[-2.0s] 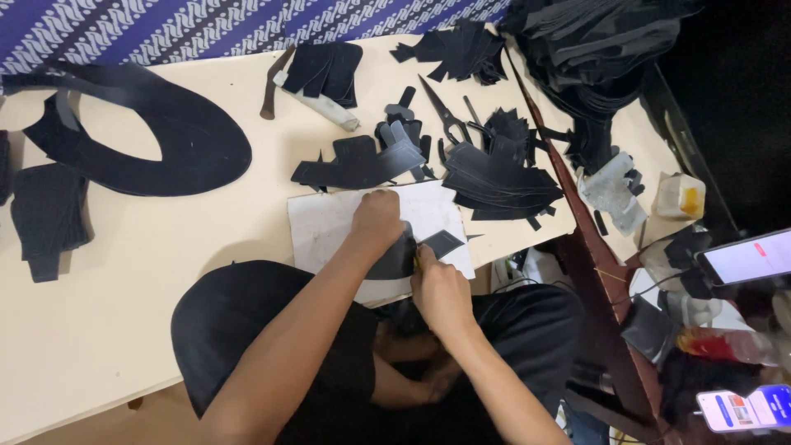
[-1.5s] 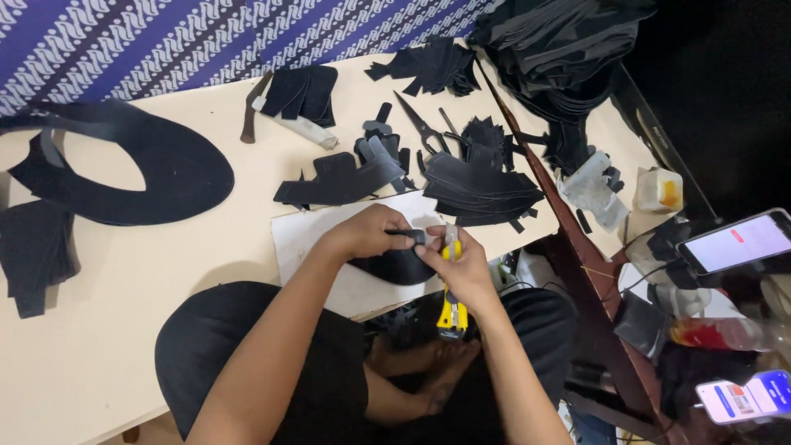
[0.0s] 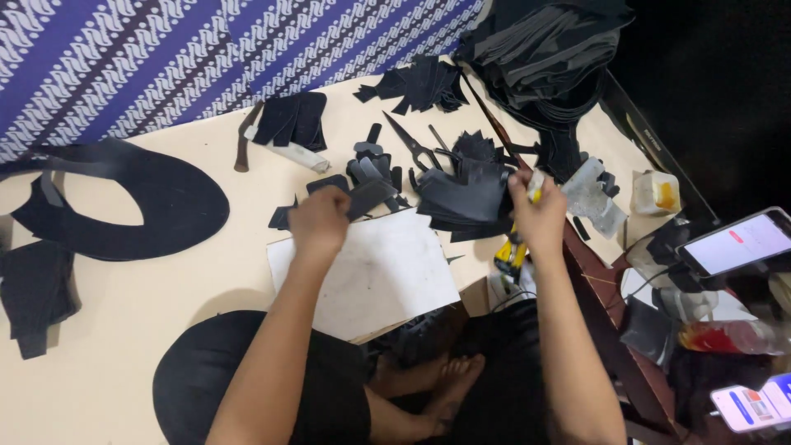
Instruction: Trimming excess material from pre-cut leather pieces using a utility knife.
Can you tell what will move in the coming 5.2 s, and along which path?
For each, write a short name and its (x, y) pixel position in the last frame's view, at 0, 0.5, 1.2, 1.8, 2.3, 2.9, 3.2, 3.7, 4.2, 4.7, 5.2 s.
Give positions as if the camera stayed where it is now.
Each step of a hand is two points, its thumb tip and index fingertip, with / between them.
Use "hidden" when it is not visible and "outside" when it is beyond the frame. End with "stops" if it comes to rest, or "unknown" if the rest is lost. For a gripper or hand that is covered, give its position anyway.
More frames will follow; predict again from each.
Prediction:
yellow utility knife: (522, 225) (439, 285) (470, 300) (426, 306) (392, 285) (388, 280) (386, 281) (383, 276) (381, 284) (383, 288) (393, 282)
curved black leather piece with tab: (346, 201) (337, 200) (390, 241) (391, 272) (389, 272) (391, 271) (391, 271) (389, 266) (388, 268) (391, 267) (386, 272)
left hand: (341, 207)/(347, 203) (323, 211)/(305, 185) (375, 239)/(362, 224) (375, 246)/(373, 239) (369, 242)/(371, 245) (367, 232)/(364, 236) (369, 234)/(364, 236) (361, 233)/(362, 234) (358, 236)/(360, 232) (362, 239)/(362, 235) (369, 243)/(367, 239)
right hand: (511, 180)/(515, 179) (429, 276)/(437, 234) (470, 275)/(476, 242) (418, 299)/(419, 270) (384, 291)/(381, 267) (382, 284)/(378, 262) (380, 284)/(377, 262) (383, 289)/(381, 267) (382, 298)/(382, 275) (386, 302)/(384, 281) (385, 289)/(383, 263)

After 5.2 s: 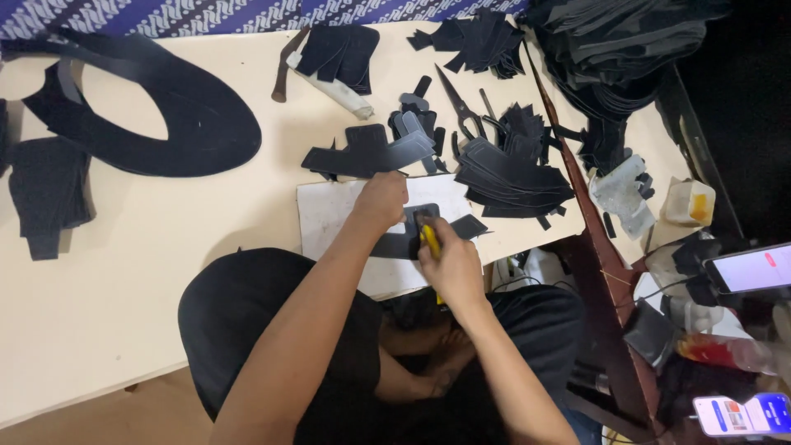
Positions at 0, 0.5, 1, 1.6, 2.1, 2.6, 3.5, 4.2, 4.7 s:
yellow utility knife: (431, 246) (427, 240) (425, 236) hidden hidden (464, 269) (505, 251) (451, 264) (443, 259)
curved black leather piece with tab: (419, 235) (418, 234) (417, 234) (419, 231) (419, 231) (424, 236) (455, 238) (411, 246) (412, 244)
left hand: (405, 202)/(403, 198) (407, 214)/(404, 203) (406, 195)/(398, 191) (408, 203)/(397, 186) (408, 203)/(397, 188) (409, 214)/(412, 208) (473, 218)/(467, 217) (403, 218)/(403, 210) (409, 207)/(418, 211)
right hand: (423, 252)/(423, 225) (423, 248)/(422, 225) (422, 245)/(422, 228) (422, 255)/(424, 231) (424, 259)/(426, 239) (461, 246)/(462, 232) (477, 227)/(486, 212) (442, 257)/(449, 238) (434, 257)/(439, 239)

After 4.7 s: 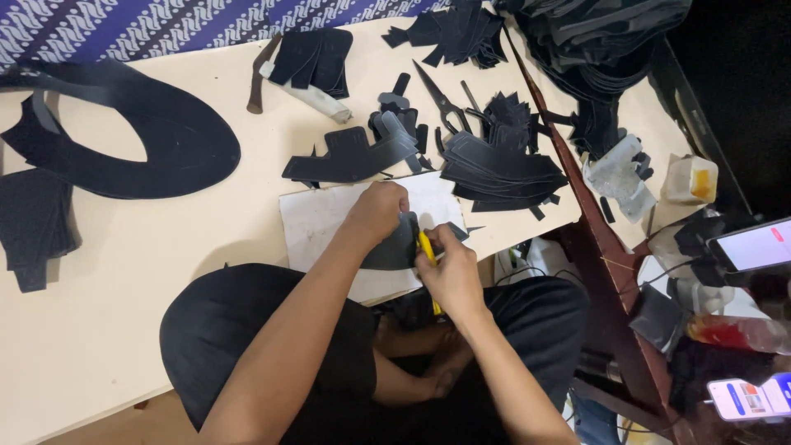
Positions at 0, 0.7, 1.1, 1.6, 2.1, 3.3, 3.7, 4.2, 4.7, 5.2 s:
yellow utility knife: (429, 260) (423, 255) (419, 246) (419, 249) (419, 255) (426, 252) (424, 240) (423, 252) (423, 255) (480, 255)
curved black leather piece with tab: (400, 246) (397, 246) (398, 248) (400, 248) (402, 249) (402, 247) (401, 248) (403, 248) (403, 252) (427, 256)
left hand: (395, 208)/(404, 211) (393, 206)/(406, 215) (400, 206)/(402, 211) (400, 202)/(401, 207) (400, 202)/(400, 206) (405, 225)/(404, 210) (403, 207)/(396, 202) (402, 207)/(395, 202) (409, 219)/(396, 205) (443, 233)/(436, 222)
right hand: (420, 258)/(424, 239) (415, 254)/(420, 237) (415, 250)/(418, 234) (414, 257)/(418, 239) (417, 265)/(419, 248) (422, 250)/(423, 231) (420, 251)/(422, 233) (421, 261)/(422, 244) (420, 269)/(423, 249) (449, 233)/(457, 218)

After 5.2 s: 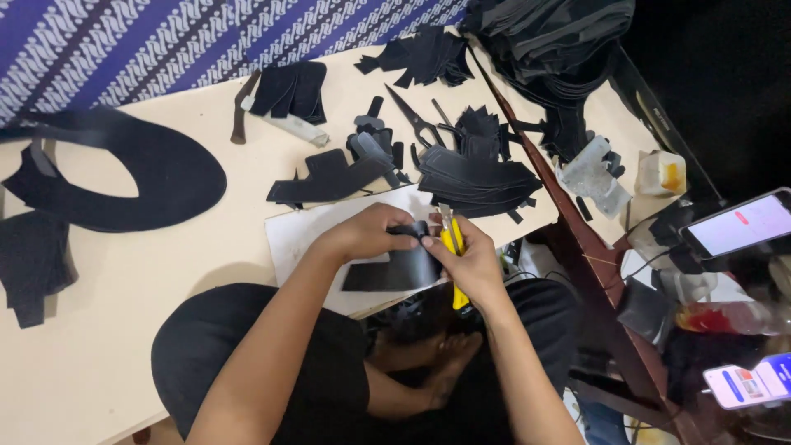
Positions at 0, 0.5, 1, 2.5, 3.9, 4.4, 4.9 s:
yellow utility knife: (455, 257) (465, 247) (457, 241) (469, 241) (504, 208) (491, 259) (508, 273)
curved black leather piece with tab: (405, 262) (414, 252) (409, 242) (416, 247) (476, 152) (473, 163) (473, 163)
curved black leather piece with tab: (329, 179) (329, 179) (329, 179) (329, 179) (340, 176) (336, 175) (400, 243)
left hand: (418, 239)/(413, 229) (428, 237)/(430, 231) (426, 220)/(425, 211) (432, 220)/(440, 220) (320, 171)/(312, 163) (319, 180)/(308, 161) (389, 236)/(382, 222)
right hand: (423, 238)/(431, 224) (438, 234)/(447, 221) (429, 229)/(436, 219) (438, 225)/(440, 216) (497, 166)/(502, 176) (492, 245)/(497, 233) (508, 260)/(523, 226)

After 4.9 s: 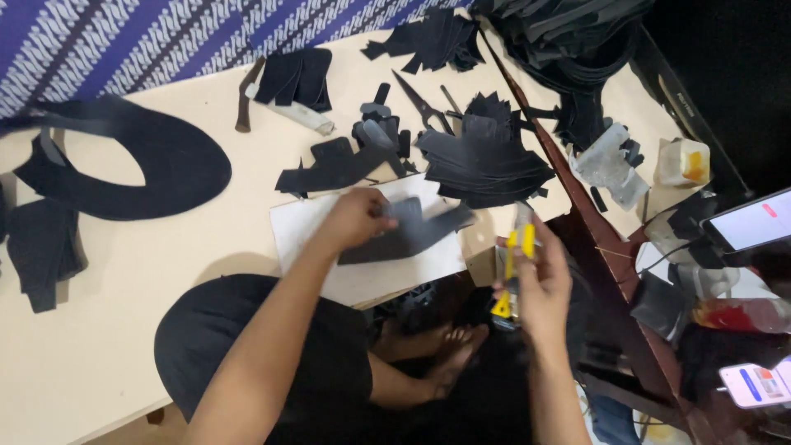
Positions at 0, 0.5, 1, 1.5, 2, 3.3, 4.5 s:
yellow utility knife: (515, 266) (431, 264) (418, 252) (402, 250) (399, 250) hidden (404, 257)
left hand: (395, 227)/(387, 212) (383, 219)/(381, 216) (375, 211)/(372, 214) (375, 204)/(373, 203) (376, 206)/(373, 201) (369, 207)/(370, 204) (380, 211)/(379, 204)
right hand: (516, 252)/(532, 218) (424, 268)/(429, 232) (409, 266)/(412, 228) (398, 260)/(397, 231) (398, 260)/(395, 231) (400, 269)/(398, 239) (403, 274)/(403, 245)

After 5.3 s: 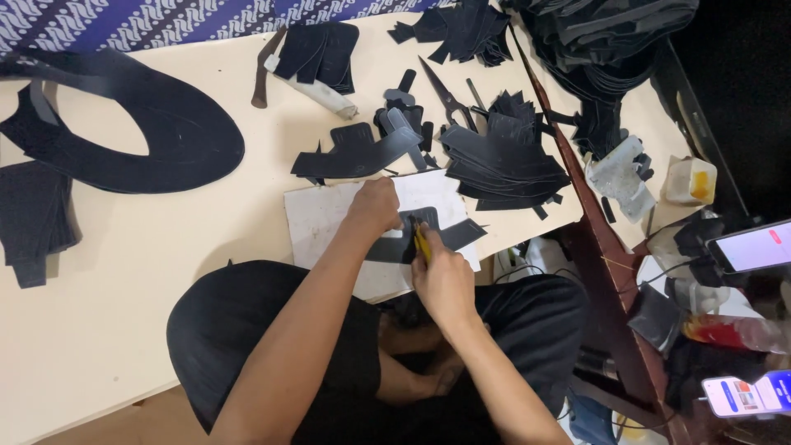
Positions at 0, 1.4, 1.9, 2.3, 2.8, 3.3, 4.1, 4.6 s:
yellow utility knife: (423, 245) hidden (470, 261) (497, 241) (519, 230) (498, 221) (500, 231) (474, 233)
curved black leather piece with tab: (418, 236) (421, 237) (423, 242) (450, 239) (462, 229) (449, 229) (445, 240) (409, 238)
left hand: (395, 212)/(393, 196) (402, 204)/(390, 195) (409, 224)/(409, 210) (451, 224)/(452, 206) (462, 211)/(458, 190) (456, 210)/(454, 197) (434, 211)/(441, 211) (394, 218)/(385, 198)
right hand: (421, 261)/(422, 231) (423, 276)/(425, 243) (469, 247)/(476, 228) (465, 226)/(474, 205) (488, 211)/(501, 200) (461, 216)/(480, 203) (467, 226)/(474, 216) (470, 249)/(472, 217)

